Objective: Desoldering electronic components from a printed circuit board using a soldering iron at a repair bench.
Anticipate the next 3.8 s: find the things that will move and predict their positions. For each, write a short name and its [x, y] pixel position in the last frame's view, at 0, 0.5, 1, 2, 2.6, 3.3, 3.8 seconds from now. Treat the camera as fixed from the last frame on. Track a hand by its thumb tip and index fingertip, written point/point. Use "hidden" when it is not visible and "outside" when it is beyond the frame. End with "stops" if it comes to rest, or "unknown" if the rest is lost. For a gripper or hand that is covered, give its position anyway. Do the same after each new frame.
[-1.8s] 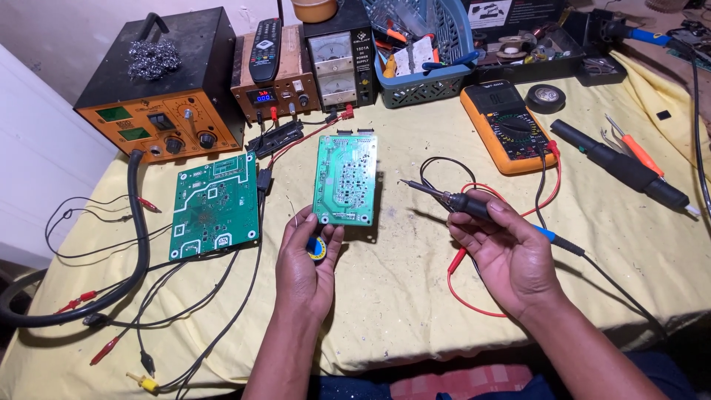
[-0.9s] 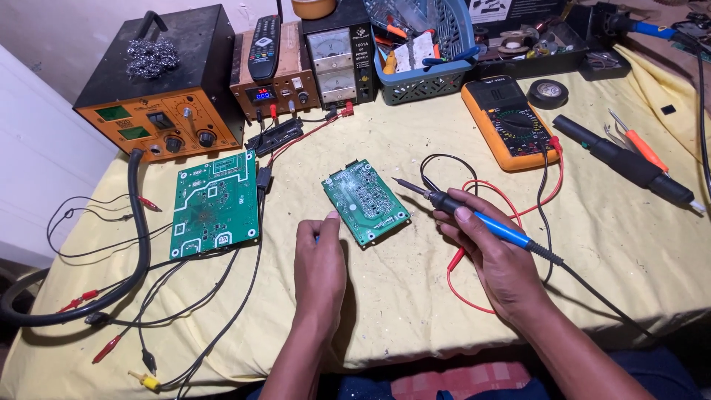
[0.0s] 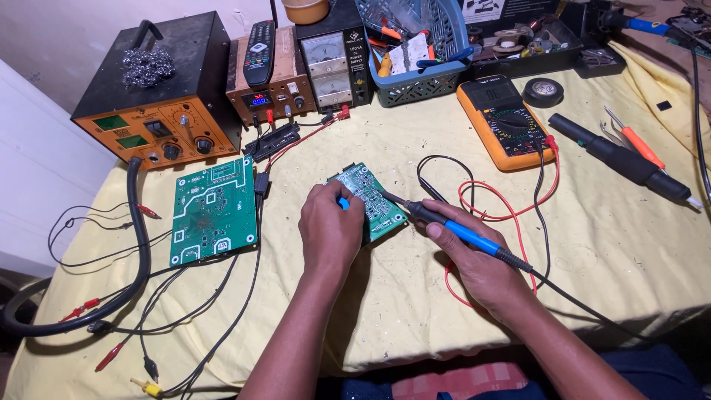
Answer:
blue spool of solder wire: [343, 203] [345, 199] [346, 197] [303, 249] [315, 256] [319, 256] [313, 256]
left hand: [350, 205]/[353, 211] [353, 202]/[354, 207] [352, 202]/[355, 205] [315, 224]/[320, 244] [330, 233]/[334, 251] [333, 235]/[336, 252] [325, 227]/[332, 254]

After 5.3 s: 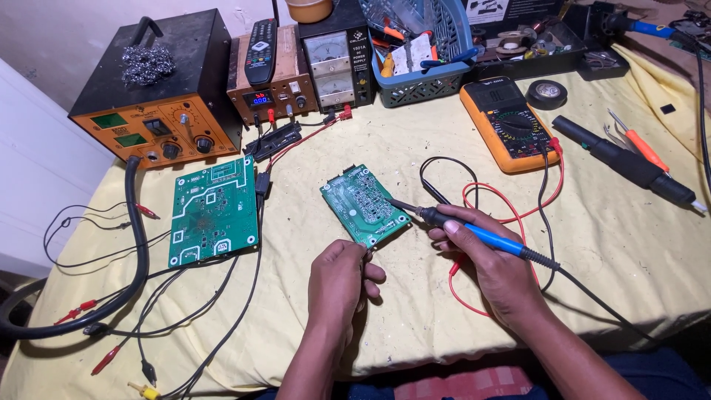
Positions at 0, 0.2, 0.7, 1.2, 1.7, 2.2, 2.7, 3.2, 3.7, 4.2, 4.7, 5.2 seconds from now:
left hand: [361, 252]/[367, 261] [361, 253]/[368, 261] [361, 252]/[369, 261] [361, 251]/[368, 260] [309, 233]/[312, 237] [334, 235]/[344, 243] [327, 225]/[336, 231] stops
right hand: [448, 226]/[437, 208] [447, 225]/[437, 208] [448, 224]/[438, 206] [466, 217]/[450, 204] [459, 221]/[448, 211] [441, 230]/[432, 213] [434, 233]/[425, 214] [433, 234]/[423, 214] [434, 230]/[423, 211] stops

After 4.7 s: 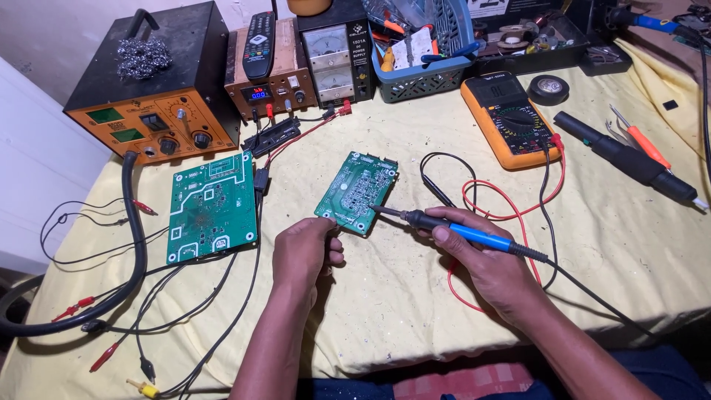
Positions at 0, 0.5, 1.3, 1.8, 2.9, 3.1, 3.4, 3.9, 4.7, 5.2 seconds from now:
blue-handled soldering iron: [460, 231] [462, 229] [467, 224] [481, 219] [451, 199] stops
right hand: [435, 231]/[423, 213] [438, 228]/[426, 210] [446, 223]/[436, 203] [466, 211]/[453, 196] [425, 190]/[418, 180] [422, 190]/[415, 181] [418, 191]/[411, 183] [419, 192]/[411, 183] [414, 195]/[409, 184] [418, 194]/[414, 181]

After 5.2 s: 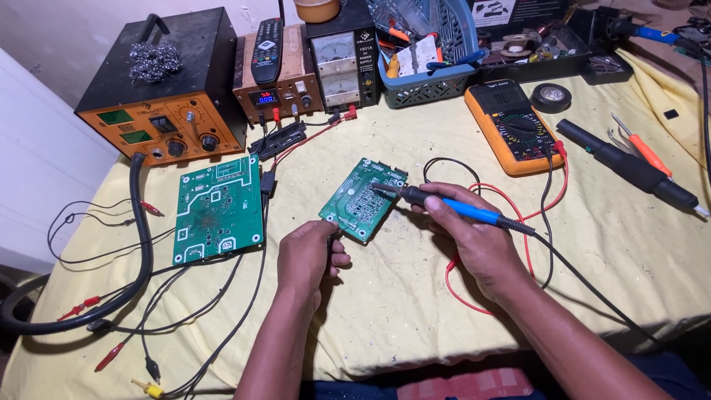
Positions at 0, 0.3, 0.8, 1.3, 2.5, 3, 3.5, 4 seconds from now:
blue-handled soldering iron: [453, 207] [466, 208] [477, 219] [468, 223] [485, 251] stops
left hand: [335, 230]/[342, 234] [333, 228]/[342, 235] [298, 220]/[324, 243] [332, 232]/[339, 245] [320, 232]/[336, 256] [336, 238]/[349, 247] [333, 242]/[323, 237] [329, 234]/[332, 268]
right hand: [425, 197]/[420, 184] [439, 198]/[432, 183] [456, 210]/[447, 193] [445, 218]/[439, 195] [458, 250]/[461, 215] stops

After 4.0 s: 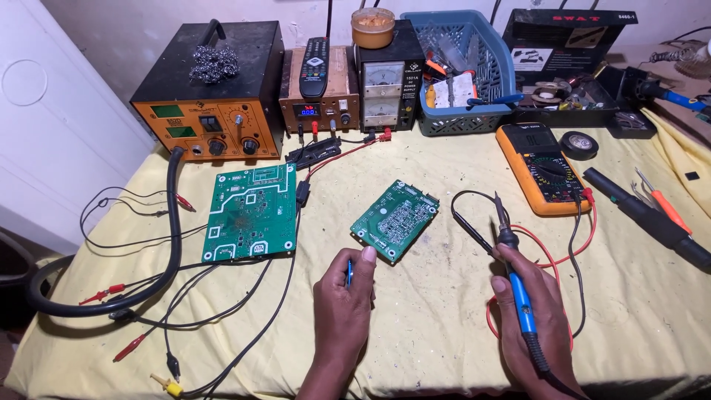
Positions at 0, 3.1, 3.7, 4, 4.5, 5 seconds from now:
blue-handled soldering iron: [517, 282] hidden hidden outside stops
blue spool of solder wire: [349, 272] [372, 268] [452, 303] [509, 257] [500, 201] [500, 201]
left hand: [371, 249]/[370, 283] [395, 246]/[391, 255] [462, 319]/[439, 258] [448, 295]/[400, 240] [427, 254]/[370, 208] [417, 249]/[360, 206]
right hand: [497, 280]/[499, 247] [663, 82]/[638, 92] [452, 296]/[430, 289] [503, 256]/[499, 245] [509, 261]/[517, 229] [506, 261]/[507, 232]

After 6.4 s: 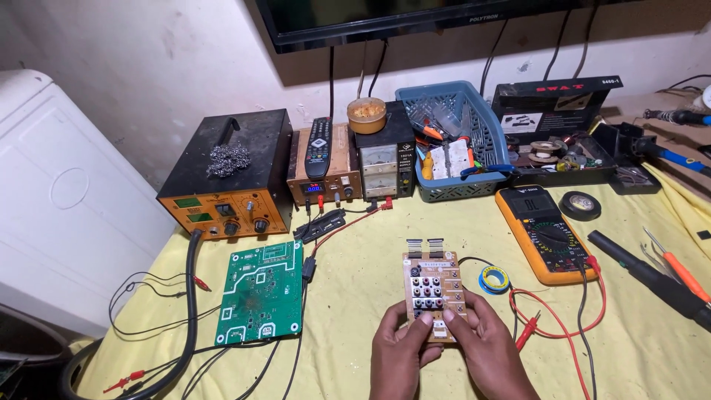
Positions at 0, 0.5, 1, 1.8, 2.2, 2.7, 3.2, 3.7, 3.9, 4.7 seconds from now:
small circuit board with green and brown sides: [433, 293] [433, 300] [432, 299] [425, 276] [425, 277] [424, 277] [423, 276] [428, 280] stops
left hand: [428, 314]/[424, 302] [415, 311]/[426, 314] [416, 307]/[411, 288] [410, 293]/[404, 270] [411, 294]/[403, 270] [410, 294]/[401, 271] [412, 296]/[401, 271] [413, 308]/[405, 278] stops
right hand: [445, 311]/[444, 291] [446, 317]/[444, 298] [443, 313]/[442, 298] [430, 288]/[433, 277] [430, 289]/[433, 278] [429, 289]/[433, 279] [428, 289]/[431, 279] [479, 366]/[495, 308] outside/[501, 341] [489, 370]/[494, 345]

